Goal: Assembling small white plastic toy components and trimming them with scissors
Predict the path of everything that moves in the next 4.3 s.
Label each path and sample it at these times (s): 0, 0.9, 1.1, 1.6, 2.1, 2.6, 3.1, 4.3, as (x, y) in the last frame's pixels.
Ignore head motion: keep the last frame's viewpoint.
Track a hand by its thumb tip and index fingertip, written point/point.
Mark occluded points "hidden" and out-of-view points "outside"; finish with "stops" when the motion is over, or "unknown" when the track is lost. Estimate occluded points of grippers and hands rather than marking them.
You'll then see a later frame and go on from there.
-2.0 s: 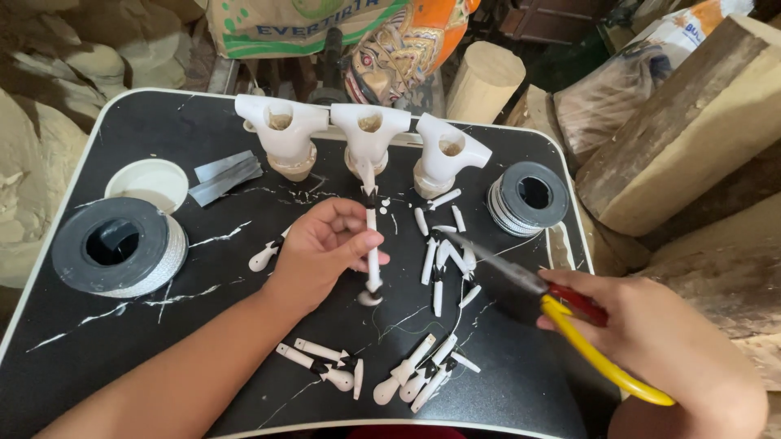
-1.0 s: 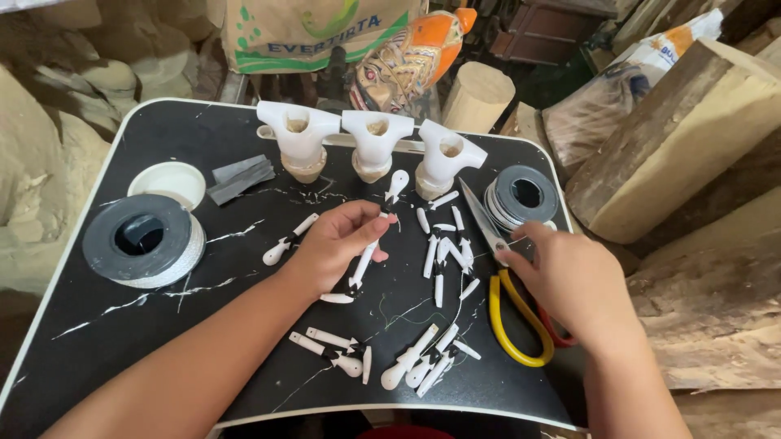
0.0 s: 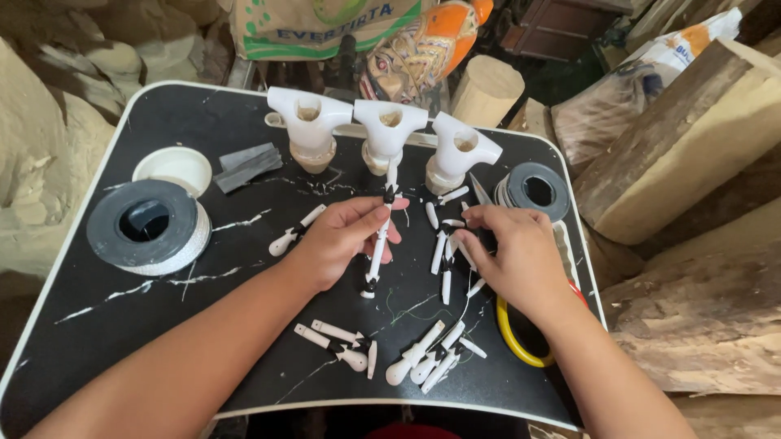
jointed white puppet arm: (383, 232) (380, 237) (381, 239) (382, 245) (383, 244) (381, 239) (383, 243) (389, 270)
white puppet torso: (456, 152) (456, 152) (456, 152) (456, 152) (456, 152) (479, 172) (429, 223) (433, 236)
left hand: (387, 211)/(403, 207) (396, 217)/(401, 217) (398, 213)/(401, 219) (400, 223)/(403, 211) (398, 221)/(405, 208) (400, 226)/(397, 196) (403, 242)/(402, 190) (391, 232)/(405, 202)
right hand: (466, 236)/(466, 218) (465, 232)/(494, 184) (468, 232)/(503, 180) (484, 222)/(522, 172) (448, 184)/(495, 122) (468, 187)/(535, 144) (436, 241)/(457, 182) (431, 266)/(460, 202)

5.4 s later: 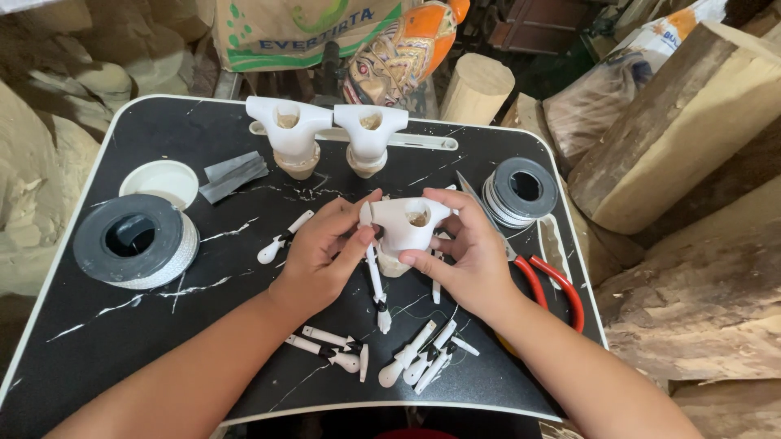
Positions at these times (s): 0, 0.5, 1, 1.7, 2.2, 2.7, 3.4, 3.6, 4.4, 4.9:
jointed white puppet arm: (375, 271) (390, 276) (399, 282) (416, 264) (417, 291) (410, 266) (407, 269) (413, 267) (428, 239) (429, 245)
white puppet torso: (406, 229) (411, 223) (415, 222) (423, 227) (402, 248) (380, 257) (374, 253) (373, 251) (374, 252) (377, 245)
left hand: (369, 230)/(377, 192) (378, 242)/(381, 185) (395, 260)/(394, 202) (414, 285)/(423, 239) (403, 285)/(421, 265) (398, 266)/(411, 251) (394, 269)/(412, 255) (397, 268)/(407, 245) (393, 262)/(391, 223) (416, 283)/(419, 269)
right hand: (403, 258)/(428, 193) (417, 243)/(428, 189) (424, 244)/(424, 201) (405, 277)/(424, 231) (411, 304)/(421, 260) (409, 281)/(417, 261) (414, 281)/(408, 263) (400, 281)/(404, 244) (429, 249)/(426, 210) (423, 258)/(434, 239)

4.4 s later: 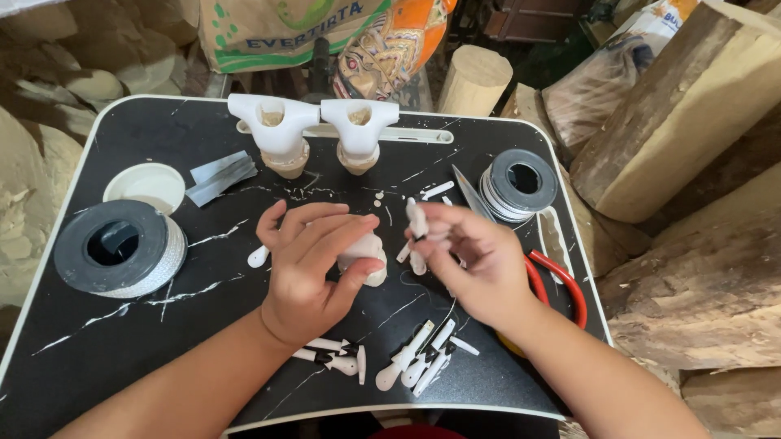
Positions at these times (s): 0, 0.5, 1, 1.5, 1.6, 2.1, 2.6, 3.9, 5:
jointed white puppet arm: (419, 238) (420, 244) (436, 238) (417, 244) (419, 245) (436, 237) (444, 233) (413, 269) (408, 261)
white puppet torso: (360, 254) (364, 246) (381, 226) (382, 220) (384, 223) (390, 234) (377, 239) (362, 225) (364, 229)
left hand: (380, 264)/(377, 223) (406, 285)/(409, 270) (378, 252)/(401, 262) (375, 248)/(395, 236) (380, 249)/(399, 248) (384, 258)/(385, 231) (397, 272)/(344, 183) (394, 272)/(403, 260) (395, 277)/(412, 267)
right hand: (419, 249)/(415, 207) (413, 258)/(424, 238) (431, 245)/(439, 227) (424, 249)/(452, 191) (422, 254)/(458, 194) (431, 245)/(441, 207) (432, 240)/(445, 200) (408, 273)/(420, 251) (442, 238)/(444, 243)

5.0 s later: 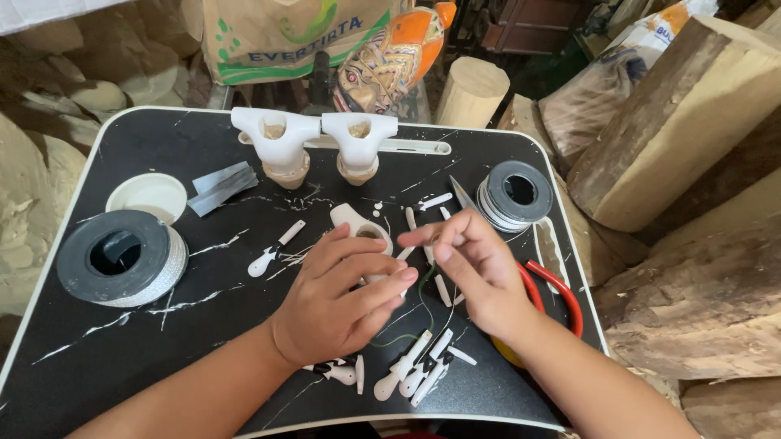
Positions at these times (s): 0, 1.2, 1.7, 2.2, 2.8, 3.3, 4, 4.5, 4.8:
jointed white puppet arm: (406, 271) (405, 274) (408, 272) (400, 323) (412, 336) (392, 314) stops
white puppet torso: (364, 240) (365, 240) (365, 241) (363, 244) (367, 247) (372, 250) (372, 250) (354, 272) (358, 249)
left hand: (394, 287)/(410, 277) (387, 289)/(394, 284) (399, 296)/(405, 294) (398, 293)/(414, 287) (419, 320)/(413, 308) (392, 362)/(379, 375) (392, 350)/(378, 360) (413, 342)/(417, 358) (388, 269)/(389, 270)
right hand: (439, 248)/(442, 254) (433, 252)/(424, 262) (440, 265)/(431, 267) (408, 285)/(398, 285) (400, 311)/(392, 293) (405, 329)/(411, 319) (428, 251)/(435, 249) (398, 282)/(397, 261) (427, 243)/(428, 221)

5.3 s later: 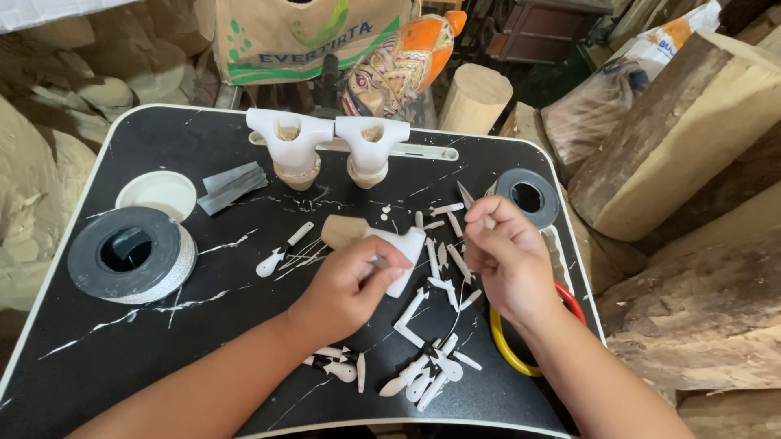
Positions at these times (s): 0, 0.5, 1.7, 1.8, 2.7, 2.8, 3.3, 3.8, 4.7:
left hand: (404, 268)/(402, 267) (419, 318)/(425, 321) (373, 267)/(382, 215) (367, 261)/(389, 213) (424, 324)/(398, 215) (427, 330)/(400, 221) (383, 303)/(392, 248) (382, 258)/(399, 250) (392, 265)/(410, 254)
right hand: (472, 230)/(469, 217) (501, 201)/(504, 197) (442, 300)/(431, 297) (442, 317)/(428, 319) (424, 267)/(412, 273) (409, 287)/(400, 286) (411, 289)/(405, 297) (407, 284)/(394, 281) (424, 259)/(426, 250)

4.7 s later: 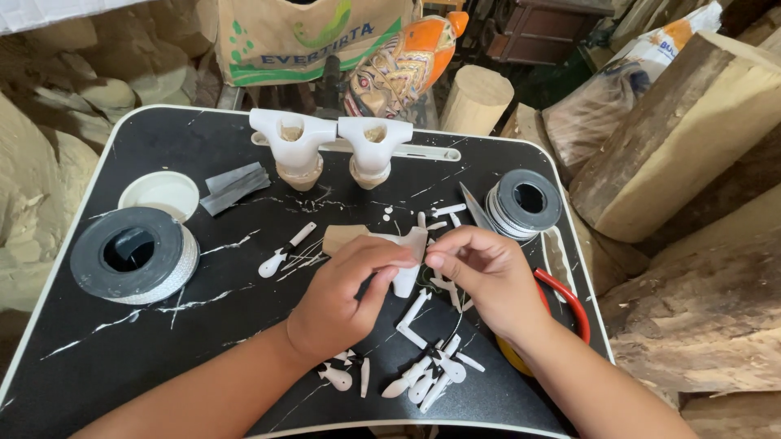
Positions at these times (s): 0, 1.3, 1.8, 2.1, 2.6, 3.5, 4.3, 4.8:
left hand: (394, 264)/(412, 253) (401, 266)/(403, 264) (404, 284)/(415, 270) (394, 274)/(412, 260) (396, 275)/(409, 265) (401, 284)/(406, 292) (403, 289)/(409, 293) (379, 272)/(394, 248)
right hand: (426, 259)/(428, 249) (449, 245)/(449, 242) (422, 264)/(426, 264) (424, 273)/(424, 259) (416, 277)/(416, 268) (413, 296)/(408, 285) (404, 307)/(403, 301) (421, 277)/(419, 284)

